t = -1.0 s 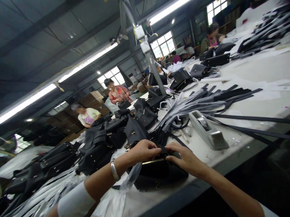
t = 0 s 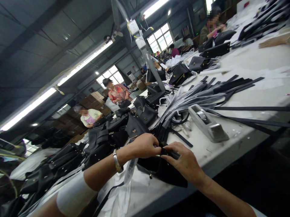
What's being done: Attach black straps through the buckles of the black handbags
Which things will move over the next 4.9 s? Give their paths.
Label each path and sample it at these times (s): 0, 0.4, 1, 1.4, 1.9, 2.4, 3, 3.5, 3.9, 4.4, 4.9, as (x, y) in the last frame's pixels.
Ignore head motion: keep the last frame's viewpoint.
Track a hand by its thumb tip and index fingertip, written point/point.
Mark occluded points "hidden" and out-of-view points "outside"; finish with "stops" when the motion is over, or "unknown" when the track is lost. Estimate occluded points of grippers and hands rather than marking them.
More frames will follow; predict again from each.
black strap in clear plastic sleeve: (130, 171) (132, 167) (137, 171) (136, 171) (151, 160) (156, 158) (162, 161) (164, 161) (160, 159) (155, 157) (157, 158)
left hand: (159, 149)/(154, 154) (161, 150)/(156, 155) (163, 151)/(158, 157) (163, 152)/(158, 158) (168, 162)/(168, 154) (166, 164)/(164, 157) (164, 165)/(164, 159) (163, 165)/(163, 159) (164, 163)/(163, 157) (165, 160)/(163, 157) (168, 161)/(165, 157)
right hand: (164, 155)/(164, 150) (164, 156)/(163, 151) (165, 157)/(163, 151) (165, 157)/(164, 152) (168, 159)/(166, 156) (168, 159)/(168, 161) (186, 165)/(187, 168) (201, 170)/(201, 172) (178, 161)/(175, 156) (168, 163)/(168, 163) (171, 162)/(170, 160)

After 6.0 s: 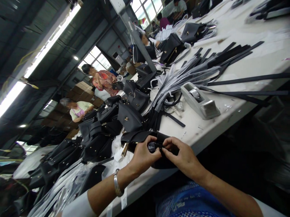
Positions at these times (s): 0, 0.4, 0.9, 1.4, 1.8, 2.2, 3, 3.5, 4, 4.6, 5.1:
black handbag with gold zipper: (157, 153) (156, 153) (145, 156) (137, 161) (137, 161) (137, 161) (137, 161) (147, 155) (144, 155) (131, 163) (128, 155)
black strap in clear plastic sleeve: (153, 147) (152, 146) (136, 155) (120, 142) (46, 148) (103, 145) (140, 155) (149, 145) (145, 144) (152, 152) (157, 152)
left hand: (159, 150)/(159, 142) (158, 147)/(158, 138) (137, 165)/(137, 153) (103, 161)/(106, 150) (38, 150)/(43, 139) (56, 150)/(58, 144) (104, 148)/(106, 149) (130, 135)/(135, 136) (125, 131)/(129, 127) (119, 140)/(115, 126) (119, 143)/(117, 133)
right hand: (163, 149)/(163, 145) (163, 146)/(163, 145) (147, 155)/(139, 148) (135, 132)/(132, 133) (14, 170)/(60, 147) (128, 137)/(143, 135) unknown

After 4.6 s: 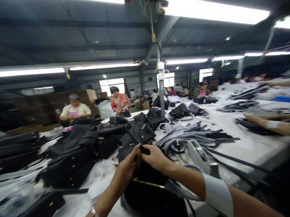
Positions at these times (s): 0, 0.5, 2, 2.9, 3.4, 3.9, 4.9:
black handbag with gold zipper: (152, 192) (148, 181) (148, 208) (147, 212) (150, 207) (146, 216) (149, 211)
black strap in clear plastic sleeve: (174, 188) (178, 191) (150, 171) (164, 146) (174, 161) (171, 156) (171, 153)
left hand: (136, 161)/(140, 145) (133, 165)/(135, 152) (141, 173)/(141, 165) (149, 169)/(147, 157) (148, 170)/(147, 158) (144, 165)/(148, 162) (151, 173)/(150, 164)
right hand: (138, 154)/(138, 155) (136, 161)/(137, 158) (134, 165)/(135, 156) (177, 128)/(166, 127) (150, 164)/(147, 159) (157, 158)/(154, 158) (158, 158)/(157, 160)

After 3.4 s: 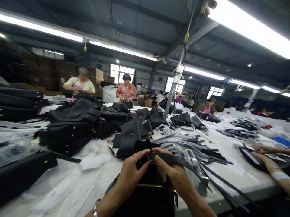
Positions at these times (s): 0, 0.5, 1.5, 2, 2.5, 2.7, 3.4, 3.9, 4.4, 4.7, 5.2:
black handbag with gold zipper: (146, 194) (143, 201) (145, 197) (152, 196) (149, 197) (148, 199) (143, 196) (144, 198) (145, 199) (147, 203) (141, 204)
black strap in clear plastic sleeve: (179, 161) (177, 156) (178, 154) (176, 153) (184, 158) (172, 156) (162, 165) (162, 163) (154, 161) (148, 166) (130, 166)
left hand: (149, 162)/(150, 151) (149, 156)/(150, 155) (153, 165)/(151, 157) (152, 166)/(150, 157) (151, 165)/(150, 160) (152, 170)/(151, 160) (140, 167)/(139, 158) (140, 167)/(139, 157) (138, 168)/(136, 158) (138, 163)/(141, 157) (100, 162)/(98, 163)
right hand: (157, 156)/(153, 151) (162, 153)/(157, 153) (163, 154)/(160, 156) (160, 159)/(155, 156) (157, 164)/(153, 159) (169, 154)/(163, 153) (169, 160)/(175, 169) (166, 160)/(176, 168) (157, 155)/(162, 167) (143, 174)/(141, 156) (145, 168)/(146, 163)

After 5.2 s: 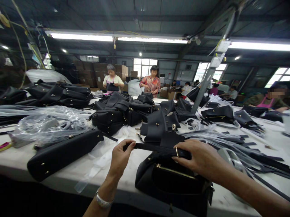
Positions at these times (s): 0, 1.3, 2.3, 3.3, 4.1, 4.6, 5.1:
black handbag with gold zipper: (173, 183) (175, 177) (171, 181) (171, 184) (168, 181) (169, 185) (170, 185)
black strap in clear plastic sleeve: (161, 149) (194, 133) (172, 161) (174, 161) (199, 165) (201, 167) (204, 167)
left hand: (135, 142)/(134, 142) (159, 155)/(159, 147) (163, 163)/(161, 155) (164, 162)/(163, 156) (161, 161)/(160, 155) (162, 165)/(161, 157) (162, 165)/(161, 158)
right hand: (177, 154)/(177, 150) (220, 96)/(208, 104) (167, 154)/(176, 163) (164, 154)/(176, 165) (233, 125)/(243, 142) (249, 129)/(264, 150) (261, 125)/(266, 156)

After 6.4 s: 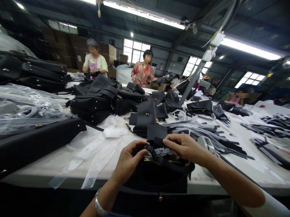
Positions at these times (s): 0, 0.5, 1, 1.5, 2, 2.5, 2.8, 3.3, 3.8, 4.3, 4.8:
black handbag with gold zipper: (159, 175) (163, 171) (161, 172) (159, 172) (159, 174) (159, 176) (159, 177) (162, 179) (161, 178) (166, 180) (166, 180)
black strap in clear plastic sleeve: (174, 167) (183, 157) (188, 157) (187, 157) (171, 161) (165, 162) (161, 160) (159, 158) (153, 157) (156, 157) (140, 155)
left hand: (147, 150)/(147, 145) (144, 146)/(144, 141) (146, 148)/(146, 144) (146, 150)/(146, 144) (151, 154)/(151, 147) (155, 159)/(153, 151) (155, 161)/(153, 152) (159, 165)/(157, 157) (157, 161)/(154, 150) (149, 156)/(149, 150) (105, 164)/(103, 157)
right hand: (163, 141)/(168, 150) (182, 118)/(181, 127) (222, 121)/(223, 136) (224, 121)/(228, 132) (166, 143)/(172, 154) (157, 150)/(166, 161) (156, 153)/(163, 163) (155, 158)/(164, 168) (156, 152)/(165, 163) (156, 161)/(153, 154) (162, 154)/(157, 148)

